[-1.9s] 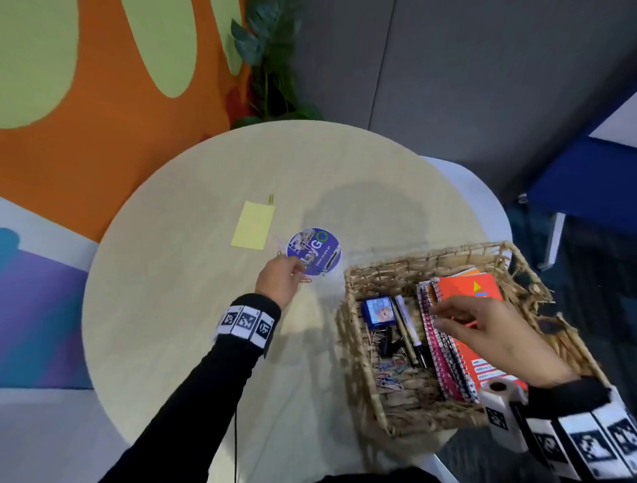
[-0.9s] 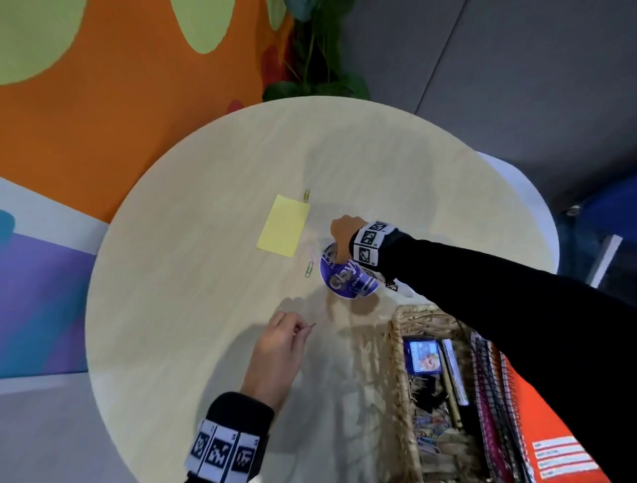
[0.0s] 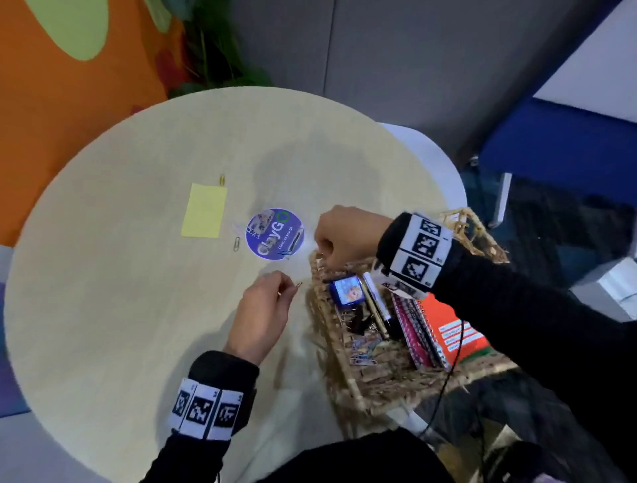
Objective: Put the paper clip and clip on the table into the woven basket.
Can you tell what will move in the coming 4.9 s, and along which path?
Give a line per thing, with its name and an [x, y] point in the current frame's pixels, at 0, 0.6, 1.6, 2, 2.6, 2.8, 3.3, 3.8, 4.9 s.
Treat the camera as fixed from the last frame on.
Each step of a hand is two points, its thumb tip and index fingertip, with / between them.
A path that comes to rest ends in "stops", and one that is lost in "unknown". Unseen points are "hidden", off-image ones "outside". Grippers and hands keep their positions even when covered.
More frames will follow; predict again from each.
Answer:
left hand: [292, 287]/[290, 292] [360, 338]/[357, 340] [246, 247]/[250, 255] [236, 240]/[233, 245] [223, 263]/[228, 256] [231, 271]/[235, 262] [255, 295]/[257, 292] [323, 311]/[326, 309] [347, 281]/[348, 280]
right hand: [334, 258]/[338, 258] [373, 327]/[380, 315] [410, 287]/[417, 292] [307, 195]/[310, 197] [244, 223]/[248, 213] [243, 226]/[249, 211] [289, 223]/[288, 223] [374, 335]/[369, 328] [403, 311]/[410, 316]

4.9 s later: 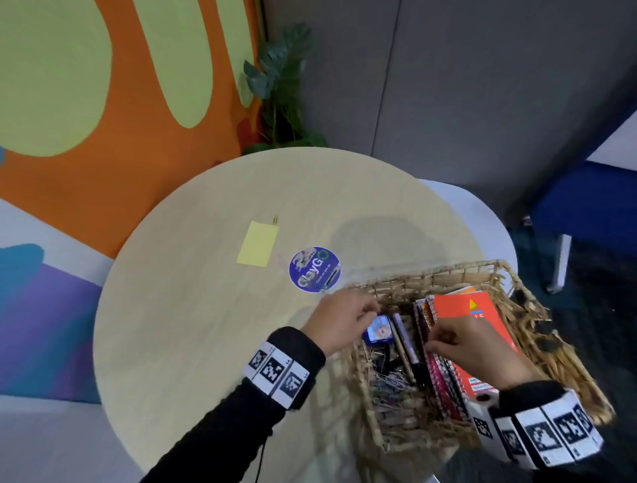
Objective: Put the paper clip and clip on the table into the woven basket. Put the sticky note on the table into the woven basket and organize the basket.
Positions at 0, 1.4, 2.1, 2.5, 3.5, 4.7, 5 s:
yellow sticky note: [258, 244] [258, 244] [258, 244] [258, 244] [258, 244] [264, 245] [293, 254]
yellow paper clip: [275, 220] [275, 219] [363, 312] hidden hidden hidden hidden
pink paper clip: [282, 262] [267, 312] [294, 320] [362, 355] hidden hidden hidden
left hand: [373, 313]/[375, 314] [265, 313]/[260, 311] [302, 321]/[297, 321] [359, 363]/[357, 366] [320, 289]/[325, 280] [264, 252]/[247, 245] [291, 259]/[283, 248]
right hand: [426, 349]/[432, 352] [280, 218]/[277, 219] [370, 312]/[365, 313] [397, 367]/[395, 363] [378, 290]/[374, 291] [332, 284]/[331, 282] [306, 314]/[304, 316]

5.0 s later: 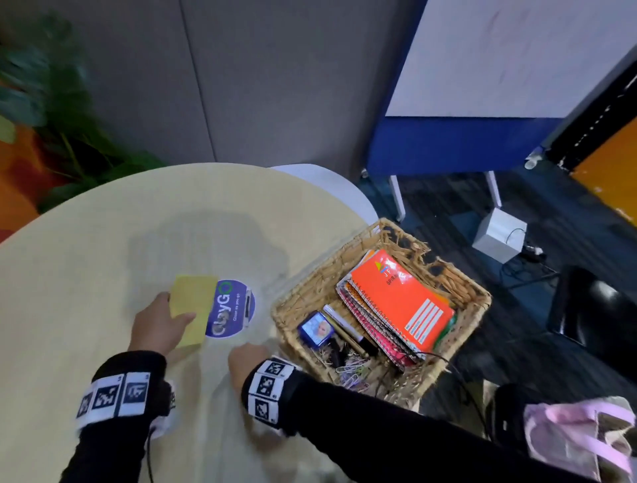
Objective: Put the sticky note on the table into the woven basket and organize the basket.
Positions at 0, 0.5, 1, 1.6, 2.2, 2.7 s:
yellow sticky note: [193, 308] [337, 289] [341, 278] [327, 300] stops
woven basket: [378, 319] [378, 319] [378, 319] [383, 316] [353, 302] [163, 311]
left hand: [193, 315]/[176, 308] [322, 288]/[319, 278] [309, 285]/[316, 274] [323, 340]/[283, 342] [309, 379]/[291, 358] outside/[62, 476]
right hand: [244, 365]/[242, 367] [351, 354]/[346, 344] [399, 367]/[397, 358] [472, 297]/[478, 286] [452, 282]/[442, 280] [267, 256]/[267, 235]

